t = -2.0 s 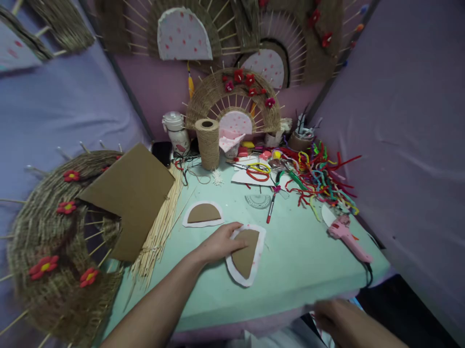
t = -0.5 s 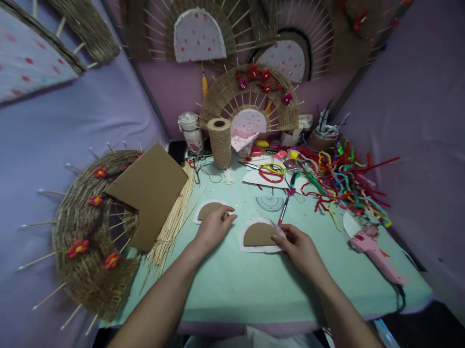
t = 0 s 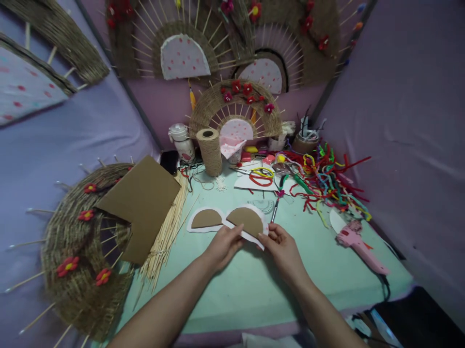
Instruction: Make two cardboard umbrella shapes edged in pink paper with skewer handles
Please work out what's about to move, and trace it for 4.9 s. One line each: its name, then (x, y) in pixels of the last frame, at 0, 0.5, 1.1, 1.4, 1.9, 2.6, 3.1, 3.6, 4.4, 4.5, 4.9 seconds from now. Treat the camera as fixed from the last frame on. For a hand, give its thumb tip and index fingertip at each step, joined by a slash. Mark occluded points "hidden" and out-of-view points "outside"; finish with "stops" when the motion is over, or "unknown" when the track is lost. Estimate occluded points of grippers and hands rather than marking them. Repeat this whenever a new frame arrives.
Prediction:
cardboard semicircle on pink dotted backing: (246, 222) (265, 226) (268, 235) (263, 235) (260, 238) (252, 233) (242, 220) (220, 208) (214, 204) stops
scissors with red and yellow handles: (256, 176) (256, 176) (256, 176) (256, 176) (256, 176) (256, 176) (256, 176) (253, 175) (268, 247) (264, 256) (259, 263)
left hand: (244, 225)/(249, 221) (245, 229)/(254, 223) (266, 229)/(269, 223) (263, 229)/(265, 222) (261, 229)/(260, 224) (244, 222)/(249, 218) (241, 210)/(244, 206) (213, 201)/(216, 196) (204, 198)/(207, 193) stops
right hand: (259, 233)/(263, 229) (282, 235)/(281, 231) (284, 241)/(276, 222) (273, 251)/(275, 221) (279, 256)/(286, 219) (320, 234)/(319, 232) (249, 209)/(250, 213) (255, 176)/(257, 170) (264, 252)/(267, 253) (263, 271)/(268, 274) (249, 273)/(263, 276)

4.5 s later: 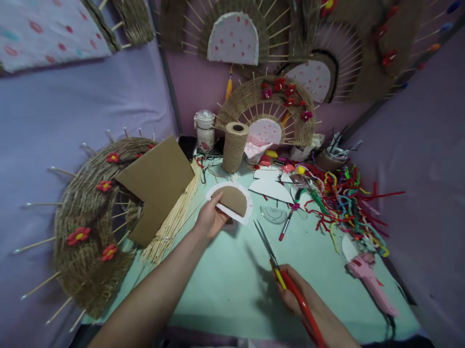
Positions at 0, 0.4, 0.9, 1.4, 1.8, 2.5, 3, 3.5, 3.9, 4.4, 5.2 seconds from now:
cardboard semicircle on pink dotted backing: (232, 201) (234, 205) (234, 204) (234, 205) (235, 205) (232, 204) (234, 202) (234, 202) (238, 206) stops
scissors with red and yellow handles: (277, 269) (269, 274) (267, 272) (267, 272) (267, 272) (269, 274) (272, 272) (268, 277) (268, 273) stops
left hand: (223, 193)/(226, 189) (224, 194)/(228, 191) (224, 195)/(227, 191) (224, 197)/(229, 193) (225, 197)/(228, 193) (222, 196)/(226, 192) (223, 195)/(230, 190) (224, 195)/(230, 190) (227, 197)/(233, 192) stops
right hand: (281, 286)/(279, 288) (262, 283)/(273, 289) (260, 283)/(270, 288) (260, 282)/(272, 289) (260, 283)/(273, 289) (260, 285)/(277, 293) (269, 289)/(275, 291) (268, 295)/(274, 296) (263, 281)/(269, 289) stops

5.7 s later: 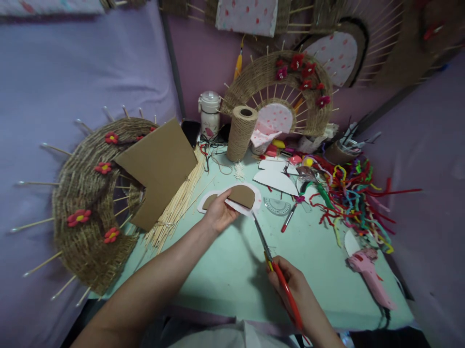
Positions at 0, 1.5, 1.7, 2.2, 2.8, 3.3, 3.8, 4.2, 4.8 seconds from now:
cardboard semicircle on pink dotted backing: (241, 198) (267, 235) (258, 212) (239, 179) (242, 185) (243, 188) stops
scissors with red and yellow handles: (271, 261) (295, 220) (310, 209) (269, 260) (267, 257) (267, 257) (268, 257) (268, 257) (271, 259)
left hand: (232, 190)/(239, 187) (258, 241)/(260, 238) (253, 216)/(255, 213) (239, 186)/(239, 185) (240, 188)/(242, 190) (240, 191)/(242, 192) (240, 192)/(242, 194) stops
right hand: (261, 272)/(272, 276) (282, 234)/(293, 228) (291, 220)/(299, 221) (267, 270)/(267, 279) (261, 261)/(267, 274) (260, 263)/(267, 272) (261, 263)/(268, 274) (259, 264)/(270, 274) (259, 265)/(273, 276)

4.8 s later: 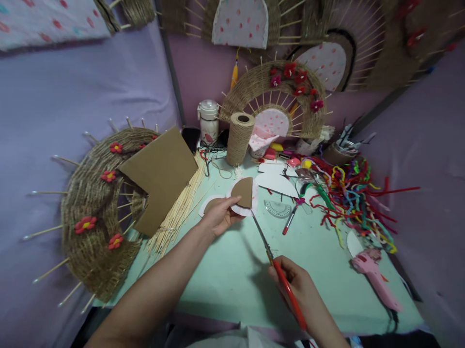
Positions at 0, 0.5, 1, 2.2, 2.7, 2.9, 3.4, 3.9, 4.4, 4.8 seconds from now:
cardboard semicircle on pink dotted backing: (243, 194) (241, 192) (241, 191) (244, 194) (242, 193) (242, 191) (251, 199) (261, 213) (270, 226) (261, 219)
scissors with red and yellow handles: (273, 262) (275, 261) (274, 263) (274, 262) (275, 264) (278, 262) (293, 259) (300, 235) (316, 228) (321, 246)
left hand: (241, 197)/(243, 199) (240, 195)/(240, 195) (240, 195)/(240, 195) (243, 198)/(244, 198) (240, 197)/(242, 197) (242, 196)/(243, 196) (250, 204)/(248, 196) (262, 221)/(260, 201) (270, 233)/(270, 216) (266, 224)/(263, 211)
right hand: (261, 268)/(276, 278) (265, 271)/(278, 280) (266, 271)/(275, 280) (265, 269)/(277, 281) (263, 273)/(277, 282) (268, 270)/(281, 282) (285, 274)/(287, 275) (278, 240)/(281, 238) (294, 227)/(298, 231) (316, 254)/(321, 258)

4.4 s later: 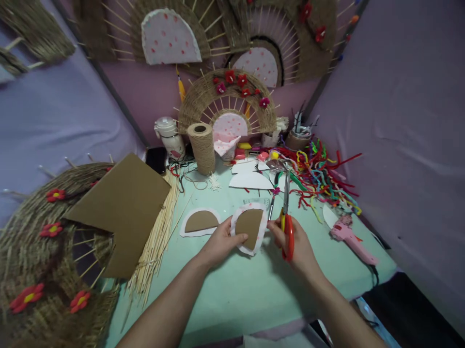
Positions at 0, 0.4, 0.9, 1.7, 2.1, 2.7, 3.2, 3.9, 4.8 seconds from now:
cardboard semicircle on pink dotted backing: (249, 227) (240, 223) (241, 222) (238, 219) (243, 221) stops
scissors with red and yellow handles: (286, 217) (299, 231) stops
pink hot glue gun: (352, 241) (352, 241) (352, 241) (354, 240) (348, 232) (282, 234) (276, 235) stops
left hand: (249, 234)/(248, 217) (244, 227)/(241, 214) (241, 224)/(239, 209) (234, 214)/(235, 203) (240, 221)/(238, 209) (238, 220)/(242, 214) (243, 223)/(248, 221) stops
right hand: (270, 222)/(276, 224) (299, 239)/(305, 241) (301, 239)/(305, 237) (358, 248)/(359, 243) (349, 246)/(337, 240) (274, 240)/(273, 240) (270, 240)/(270, 242) (269, 239)/(272, 245) (273, 239)/(278, 248)

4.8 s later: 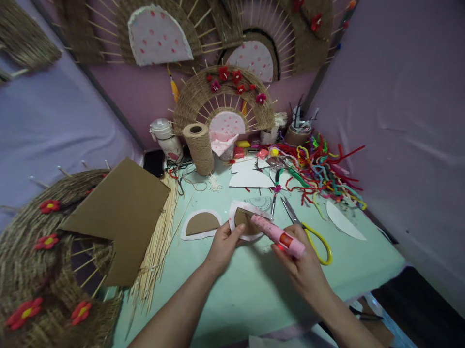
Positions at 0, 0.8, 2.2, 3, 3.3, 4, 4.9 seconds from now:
cardboard semicircle on pink dotted backing: (247, 221) (246, 221) (243, 218) (243, 217) (243, 217) (247, 219) (272, 249)
pink hot glue gun: (280, 236) (283, 236) (291, 235) (294, 236) (295, 236) (353, 230) (353, 242)
left hand: (244, 225)/(248, 221) (243, 222)/(245, 219) (239, 218)/(240, 213) (238, 217)/(238, 214) (238, 217)/(238, 213) (240, 218)/(241, 213) (262, 250)/(267, 248)
right hand: (275, 240)/(281, 249) (278, 241)/(284, 248) (286, 241)/(292, 247) (289, 242)/(296, 250) (289, 241)/(298, 252) (348, 238)/(359, 240) (264, 229)/(268, 244)

